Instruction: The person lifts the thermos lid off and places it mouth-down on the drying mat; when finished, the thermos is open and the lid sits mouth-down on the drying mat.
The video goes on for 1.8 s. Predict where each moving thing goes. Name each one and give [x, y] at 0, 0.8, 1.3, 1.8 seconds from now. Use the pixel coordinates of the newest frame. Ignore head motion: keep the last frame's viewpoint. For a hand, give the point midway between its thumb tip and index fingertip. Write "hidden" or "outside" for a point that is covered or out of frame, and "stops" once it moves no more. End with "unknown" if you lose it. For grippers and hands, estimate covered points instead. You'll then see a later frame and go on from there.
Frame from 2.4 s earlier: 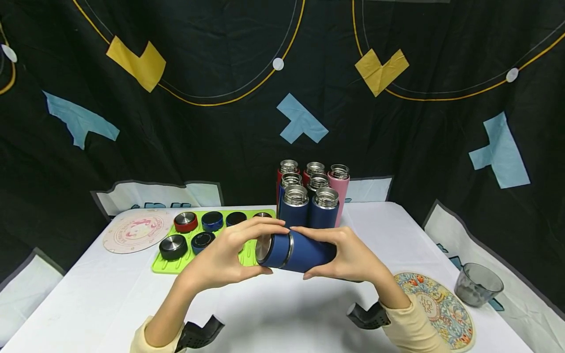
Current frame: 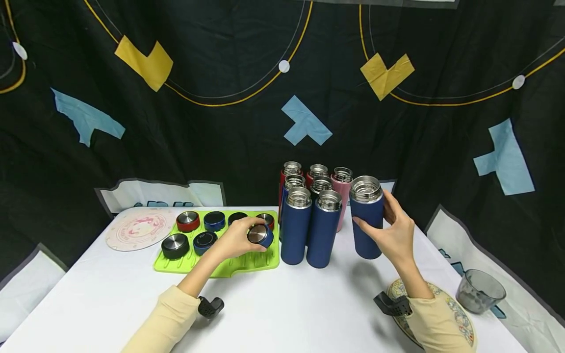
navy blue thermos body: [367, 220] [355, 216] [350, 219] hidden
right hand: [360, 204] [355, 203] [347, 205] unknown

